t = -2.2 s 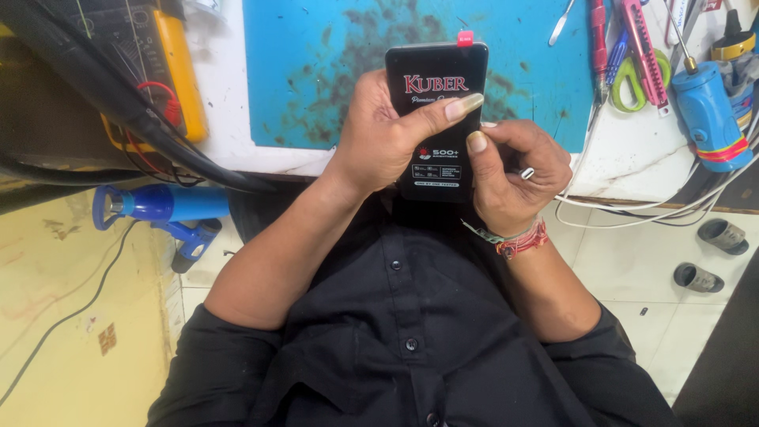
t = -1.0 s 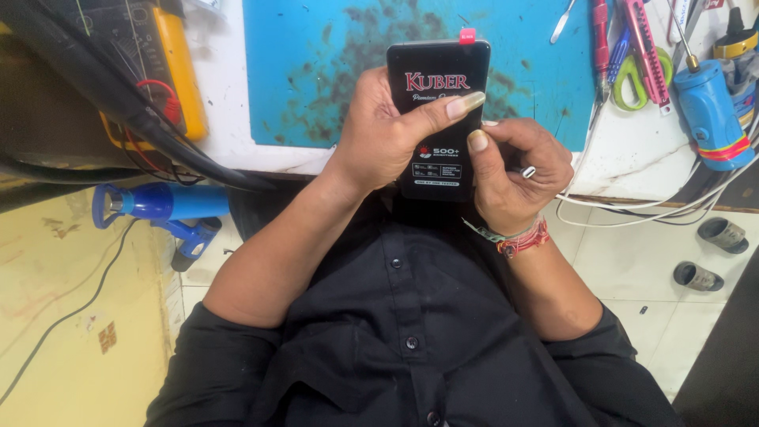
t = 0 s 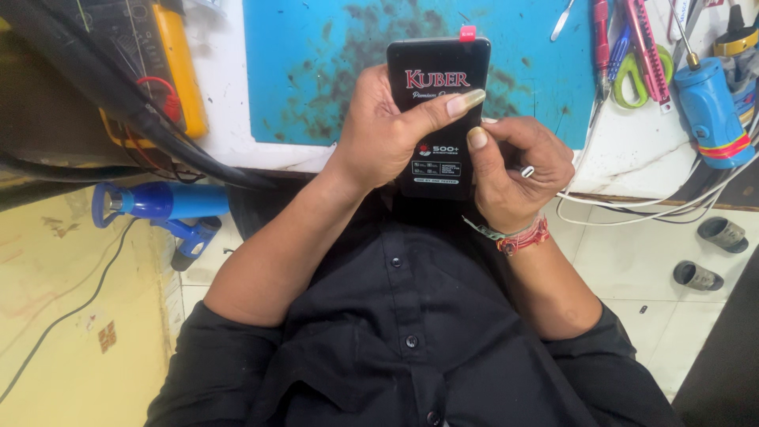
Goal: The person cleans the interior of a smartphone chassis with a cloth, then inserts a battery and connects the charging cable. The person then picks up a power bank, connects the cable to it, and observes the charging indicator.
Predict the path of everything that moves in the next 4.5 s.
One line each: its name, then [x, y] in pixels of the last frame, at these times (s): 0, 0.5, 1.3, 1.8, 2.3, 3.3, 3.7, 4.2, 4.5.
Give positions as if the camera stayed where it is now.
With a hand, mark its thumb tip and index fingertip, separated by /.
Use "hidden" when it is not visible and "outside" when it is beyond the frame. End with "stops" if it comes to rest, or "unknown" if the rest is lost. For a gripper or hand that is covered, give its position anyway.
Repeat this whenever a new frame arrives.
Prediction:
black smartphone with Kuber screen film: [436, 119] [375, 82] [382, 82] [392, 90] [415, 113] [417, 132] [422, 124] [423, 120] [427, 119]
white charging cable: [529, 172] [574, 213] [449, 160] [584, 226] [581, 226] [475, 233] [478, 236] stops
left hand: [463, 102]/[470, 89] [345, 31]/[358, 10] [357, 48]/[364, 28] [380, 61]/[388, 44] [415, 99]/[424, 76] [343, 54]/[382, 57] [361, 70]/[362, 61] [350, 57]/[358, 74] [357, 65]/[377, 60]
right hand: [478, 128]/[486, 124] [491, 149]/[491, 148] [450, 166]/[482, 149] [442, 179]/[480, 131] [449, 173]/[445, 146] [448, 176]/[436, 160] [453, 170]/[442, 155] [455, 169]/[444, 151] [458, 169]/[447, 151]

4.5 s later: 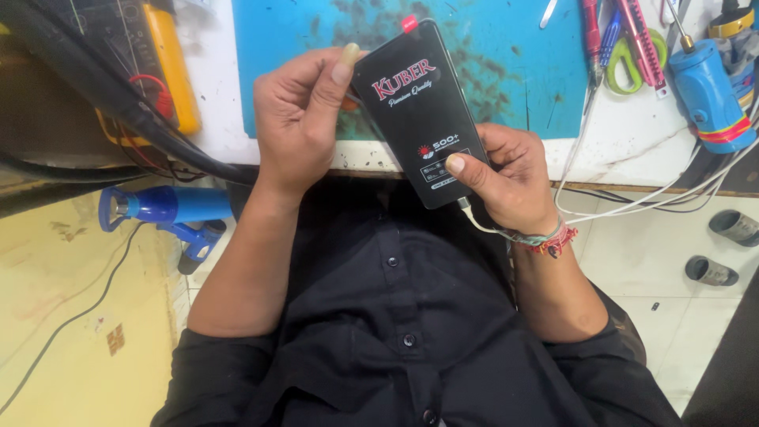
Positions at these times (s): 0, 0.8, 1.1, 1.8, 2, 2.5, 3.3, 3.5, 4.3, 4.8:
black smartphone with Kuber screen film: [420, 114] [441, 100] [440, 101] [415, 91] [406, 79] [408, 79] [405, 85] [413, 89] [403, 87] [402, 93]
white charging cable: [478, 225] [488, 223] [489, 221] [471, 202] [584, 212] [580, 212] [478, 199] [478, 201] [471, 208] [468, 211]
left hand: [348, 62]/[369, 58] [441, 172]/[365, 30] [447, 192]/[359, 35] [402, 80]/[417, 69] [381, 63]/[395, 53] [384, 50]/[399, 36] [402, 66]/[406, 48] [419, 77]/[427, 58] [403, 65]/[409, 44] [406, 73]/[412, 58]
right hand: [453, 162]/[442, 145] [471, 147]/[460, 132] [471, 145]/[461, 127] [452, 153]/[442, 127] [443, 157]/[437, 140] [444, 151]/[440, 140] [478, 120]/[455, 142] [468, 84]/[450, 120] [477, 127]/[463, 121] [463, 119]/[457, 116]

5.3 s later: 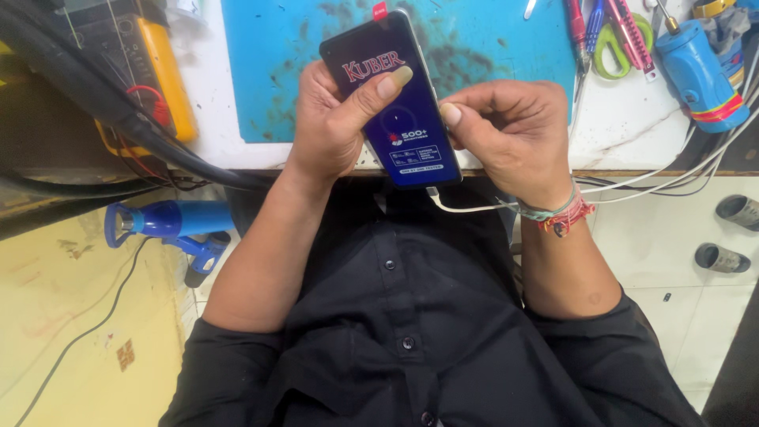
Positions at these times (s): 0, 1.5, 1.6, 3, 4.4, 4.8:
black smartphone with Kuber screen film: [390, 100] [426, 59] [435, 61] [420, 62] stops
white charging cable: [455, 210] [662, 197] [685, 189] [599, 168] [591, 171] [589, 171]
left hand: [395, 80]/[404, 70] [369, 49]/[384, 31] [384, 50]/[395, 37] [375, 58]/[376, 48] stops
right hand: [449, 108]/[443, 107] [473, 89]/[463, 77] [483, 78]/[476, 67] [429, 105]/[472, 18] [422, 105]/[469, 16] [419, 104]/[470, 16]

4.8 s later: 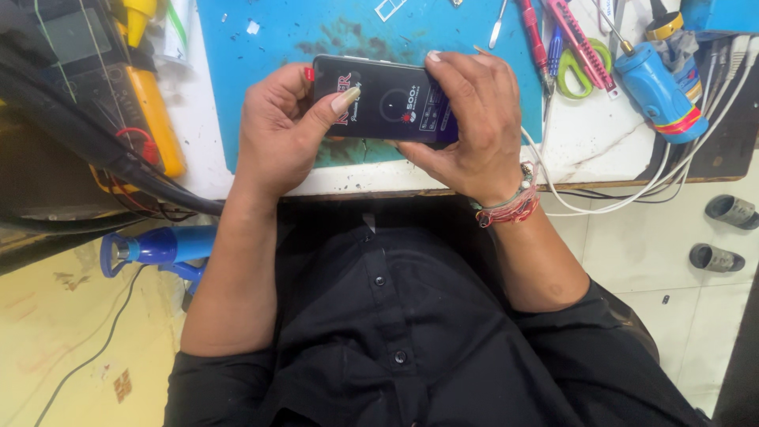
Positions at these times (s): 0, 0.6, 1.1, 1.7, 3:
left hand: [347, 98]/[348, 85] [346, 98]/[346, 81] [344, 100]/[346, 84] [305, 72]/[330, 104] [348, 107]/[349, 84]

